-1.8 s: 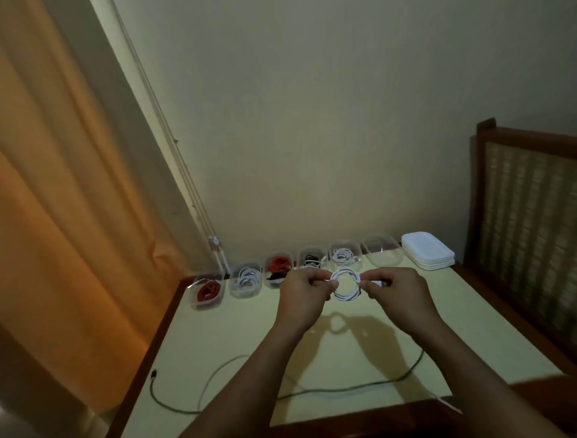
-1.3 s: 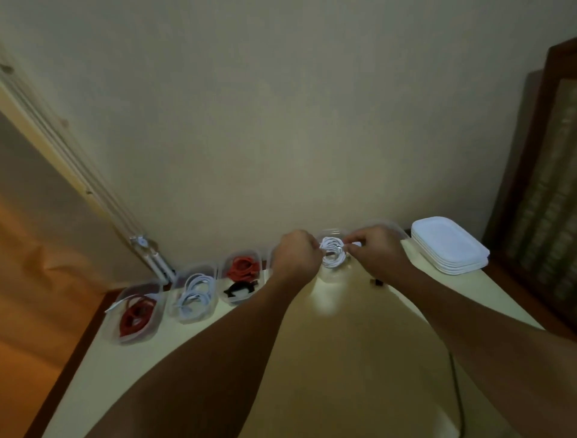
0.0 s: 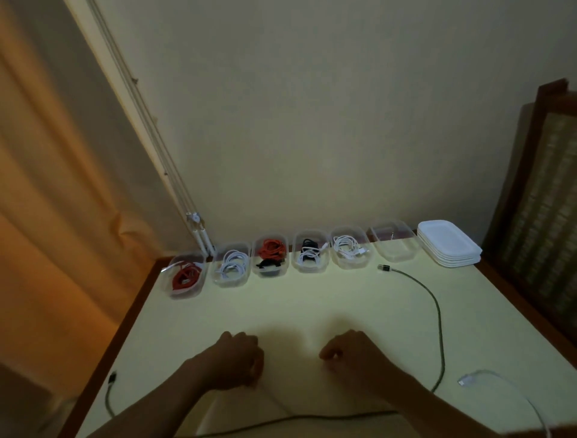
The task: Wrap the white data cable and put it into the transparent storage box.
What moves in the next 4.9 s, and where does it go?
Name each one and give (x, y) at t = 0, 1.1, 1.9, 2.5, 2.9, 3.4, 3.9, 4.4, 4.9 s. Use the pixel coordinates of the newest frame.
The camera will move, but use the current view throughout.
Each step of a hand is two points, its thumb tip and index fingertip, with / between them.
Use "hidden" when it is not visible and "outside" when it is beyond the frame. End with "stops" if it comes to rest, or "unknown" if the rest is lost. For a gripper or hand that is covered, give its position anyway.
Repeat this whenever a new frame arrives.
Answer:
white data cable: (275, 399) (240, 120) hidden hidden hidden hidden hidden hidden outside
left hand: (252, 376)/(254, 375) (147, 166)/(155, 195) unknown
right hand: (326, 367)/(321, 358) (350, 114)/(348, 129) unknown

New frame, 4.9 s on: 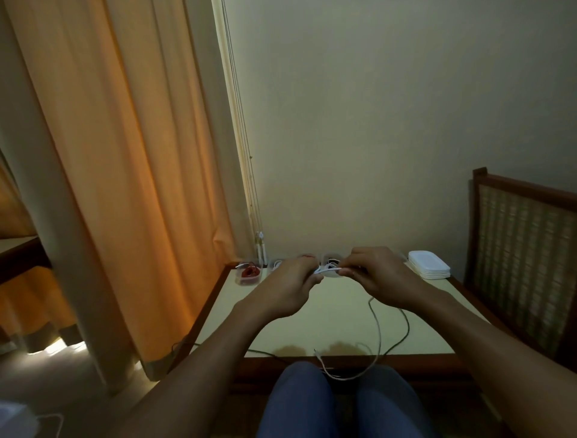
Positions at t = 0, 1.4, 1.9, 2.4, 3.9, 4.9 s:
white data cable: (326, 269) (328, 262) (329, 246) (328, 192) (338, 204) (366, 195)
left hand: (321, 273)/(315, 280) (322, 261)/(325, 274) (322, 254)/(338, 258) (328, 196)/(341, 185) (322, 236)/(344, 211) (359, 202)/(373, 206)
right hand: (340, 270)/(337, 271) (348, 260)/(344, 259) (343, 235)/(334, 232) (333, 234)/(340, 250) (358, 243)/(349, 238) (374, 197)/(356, 191)

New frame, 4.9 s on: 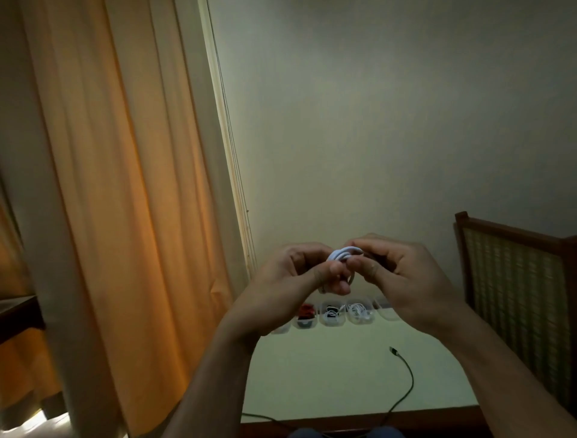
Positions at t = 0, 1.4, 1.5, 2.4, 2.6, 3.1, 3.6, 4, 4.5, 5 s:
white data cable: (343, 257) (326, 254) (326, 252) (339, 260) (333, 256) (329, 256) (317, 260) (325, 287) (348, 297) (364, 303)
left hand: (338, 264)/(351, 267) (308, 253)/(319, 261) (308, 249)/(319, 258) (323, 258)/(339, 261) (319, 255)/(332, 258) (316, 252)/(326, 254) (302, 259)/(310, 257) (316, 287)/(321, 291) (340, 299)/(341, 301) (359, 305)/(357, 309)
right hand: (350, 260)/(335, 254) (359, 270)/(346, 273) (363, 267)/(348, 271) (350, 248)/(330, 254) (349, 243)/(328, 259) (345, 256)/(332, 250) (371, 248)/(360, 251) (349, 296)/(343, 291) (356, 304)/(352, 298) (370, 307)/(372, 305)

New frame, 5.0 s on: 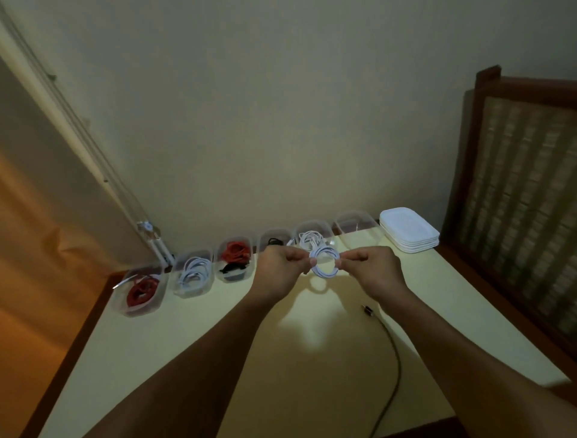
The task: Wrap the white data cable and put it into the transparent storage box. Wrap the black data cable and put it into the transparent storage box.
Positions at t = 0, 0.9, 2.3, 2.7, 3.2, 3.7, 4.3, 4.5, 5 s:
white data cable: (325, 262) (352, 218) (352, 226) stops
black data cable: (398, 375) (398, 375) (398, 375) (396, 390) (362, 347) (356, 291) (344, 263) (310, 274) (282, 319)
left hand: (315, 260)/(311, 265) (347, 226)/(347, 219) (354, 303)/(351, 293) (368, 337)/(360, 325) (357, 334)/(362, 341) (346, 292)/(351, 297) (293, 265)/(286, 285) (296, 260)/(284, 280) (153, 335)/(164, 361)
right hand: (335, 260)/(338, 256) (365, 219)/(363, 220) (373, 297)/(371, 286) (381, 329)/(379, 331) (377, 292)/(382, 293) (360, 287)/(356, 278) (392, 260)/(384, 252) (332, 273)/(321, 270) (417, 260)/(404, 274)

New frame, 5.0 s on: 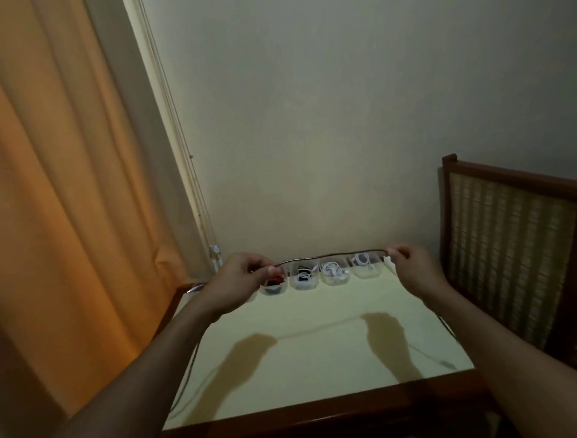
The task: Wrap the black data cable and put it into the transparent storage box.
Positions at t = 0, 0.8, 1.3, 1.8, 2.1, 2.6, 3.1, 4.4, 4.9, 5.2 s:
black data cable: (329, 255) (315, 259) (311, 271) (314, 303) (317, 266) (300, 293) (307, 311) (204, 375) (251, 384) (132, 374)
left hand: (272, 266)/(277, 276) (258, 274)/(269, 285) (291, 276)/(298, 289) (294, 283)/(305, 298) (288, 281)/(298, 296) (252, 242)/(277, 230) (283, 293)/(302, 286) (213, 283)/(241, 263) (246, 338)/(300, 338) (173, 332)/(238, 262)
right hand: (390, 251)/(383, 256) (372, 266)/(363, 261) (327, 268)/(317, 276) (317, 288)/(307, 280) (340, 263)/(332, 276) (324, 304)/(317, 313) (342, 303)/(329, 294) (367, 346)/(360, 339) (322, 202)/(319, 199) (278, 333)/(259, 362)

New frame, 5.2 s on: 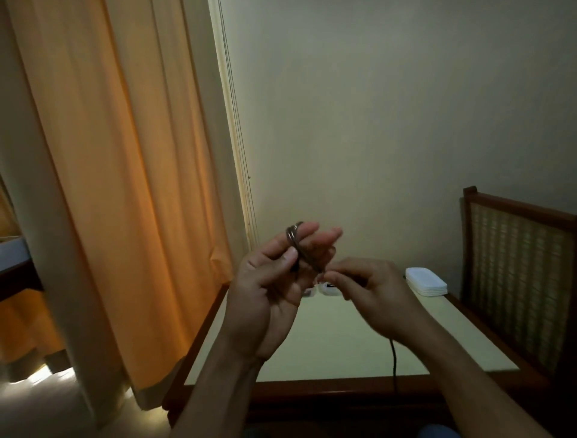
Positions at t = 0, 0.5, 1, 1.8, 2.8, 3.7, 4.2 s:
black data cable: (300, 246) (308, 282) (337, 324) (318, 267) (325, 291) (340, 312) (291, 261)
left hand: (296, 250)/(321, 226) (299, 281)/(318, 260) (318, 322)/(352, 327) (310, 270)/(324, 241) (308, 311)/(348, 293) (333, 335)/(352, 322) (280, 280)/(302, 262)
right hand: (328, 276)/(321, 282) (358, 313)/(354, 303) (368, 291)/(362, 280) (356, 324)/(351, 318) (348, 295)/(335, 294) (370, 255)/(366, 243) (334, 296)/(322, 300)

